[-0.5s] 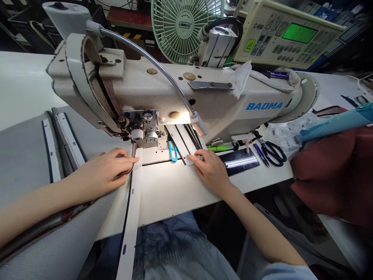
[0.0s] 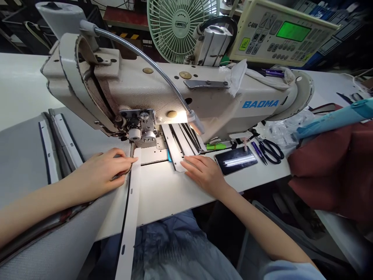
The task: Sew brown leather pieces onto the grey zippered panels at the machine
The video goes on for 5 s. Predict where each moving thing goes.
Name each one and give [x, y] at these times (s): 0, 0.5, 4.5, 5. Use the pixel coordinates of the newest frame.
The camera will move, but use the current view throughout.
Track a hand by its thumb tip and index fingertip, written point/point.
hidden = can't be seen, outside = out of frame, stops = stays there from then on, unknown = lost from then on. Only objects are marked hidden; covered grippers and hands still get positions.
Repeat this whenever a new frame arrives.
grey zippered panel with brown leather backing: [52, 191] [56, 191] [27, 214] [31, 212]
long white plastic strip with black edge: [131, 216] [132, 216] [125, 224] [127, 224]

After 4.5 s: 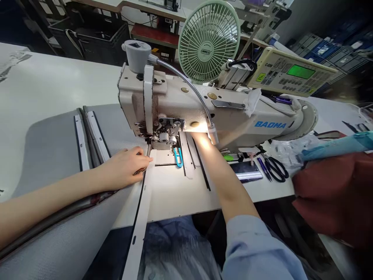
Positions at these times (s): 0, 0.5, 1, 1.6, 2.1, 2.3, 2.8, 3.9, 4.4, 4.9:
grey zippered panel with brown leather backing: [67, 194] [70, 193] [71, 196] [72, 198] [78, 196] [79, 196] [78, 197] [77, 197] [79, 191] [60, 181]

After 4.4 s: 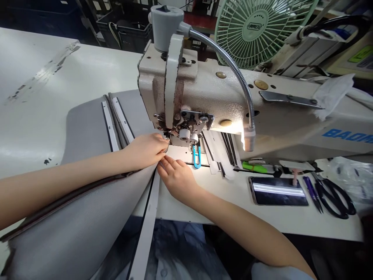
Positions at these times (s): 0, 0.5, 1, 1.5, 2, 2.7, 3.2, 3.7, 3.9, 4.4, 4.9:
grey zippered panel with brown leather backing: [99, 175] [84, 164] [90, 165] [99, 157] [101, 154] [103, 150] [109, 140] [108, 134] [109, 129] [107, 124] [105, 117]
long white plastic strip with black edge: [150, 212] [152, 208] [153, 198] [157, 179] [161, 170] [162, 164] [165, 163] [165, 159] [166, 156] hidden hidden
left hand: [164, 150]/[159, 155] [152, 159]/[160, 158] [154, 157]/[157, 159] [163, 149]/[165, 149] [166, 154]/[168, 147] [164, 150]/[167, 149] [157, 168]/[165, 153] [158, 157]/[165, 145] [159, 157]/[165, 144] [160, 156]/[166, 146] [162, 148]/[164, 154]
right hand: [164, 170]/[159, 163] [116, 213]/[114, 193] [163, 196]/[155, 177] [159, 182]/[158, 163] [156, 184]/[160, 168] [149, 201]/[158, 164] [160, 190]/[158, 188] [163, 181]/[161, 180] [164, 176]/[163, 175] [164, 174]/[163, 176] [164, 168]/[163, 168]

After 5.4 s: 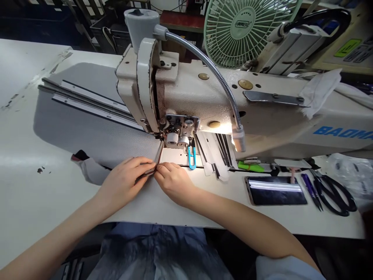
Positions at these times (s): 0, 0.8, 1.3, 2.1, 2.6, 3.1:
grey zippered panel with brown leather backing: [94, 120] [93, 101] [91, 86] [102, 86] [96, 88] [62, 165]
left hand: [147, 173]/[155, 167] [151, 153]/[156, 154] [152, 147]/[160, 146] [152, 146]/[157, 149] [143, 131]/[147, 127] [87, 192]/[100, 176]
right hand: [159, 175]/[158, 177] [167, 162]/[163, 159] [166, 156]/[162, 149] [166, 159]/[159, 155] [164, 159]/[157, 156] [153, 167]/[147, 164]

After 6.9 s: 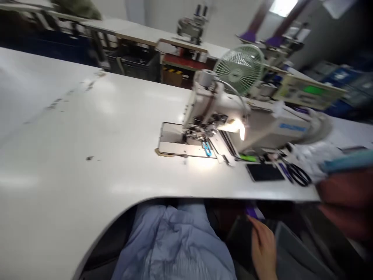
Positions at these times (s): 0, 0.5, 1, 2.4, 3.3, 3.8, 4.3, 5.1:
brown leather piece: hidden outside outside [127, 198] [136, 148] [134, 142] [124, 170] [124, 184]
right hand: [253, 232]/[249, 220] outside outside [149, 168]/[139, 166] [151, 149]/[148, 137] [152, 149]/[148, 137] [161, 142]/[147, 136] [152, 143]/[142, 135]

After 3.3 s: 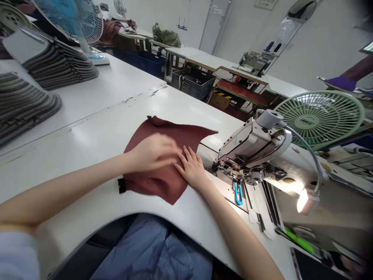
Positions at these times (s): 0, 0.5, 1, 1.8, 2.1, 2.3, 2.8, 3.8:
brown leather piece: [163, 159] [164, 153] [145, 175] [138, 186] [142, 224] [152, 237] [184, 230] [186, 226]
grey zippered panel: hidden hidden outside outside [75, 132] [162, 171] [188, 170] [195, 169]
left hand: [171, 161]/[177, 154] [143, 178]/[158, 180] [108, 223]/[127, 232] outside unknown
right hand: [175, 165]/[177, 152] [175, 165]/[177, 151] [186, 162]/[176, 151] [178, 159]/[172, 148] [181, 175]/[176, 162] [189, 190]/[182, 178] [203, 211]/[194, 196] [204, 209]/[196, 194]

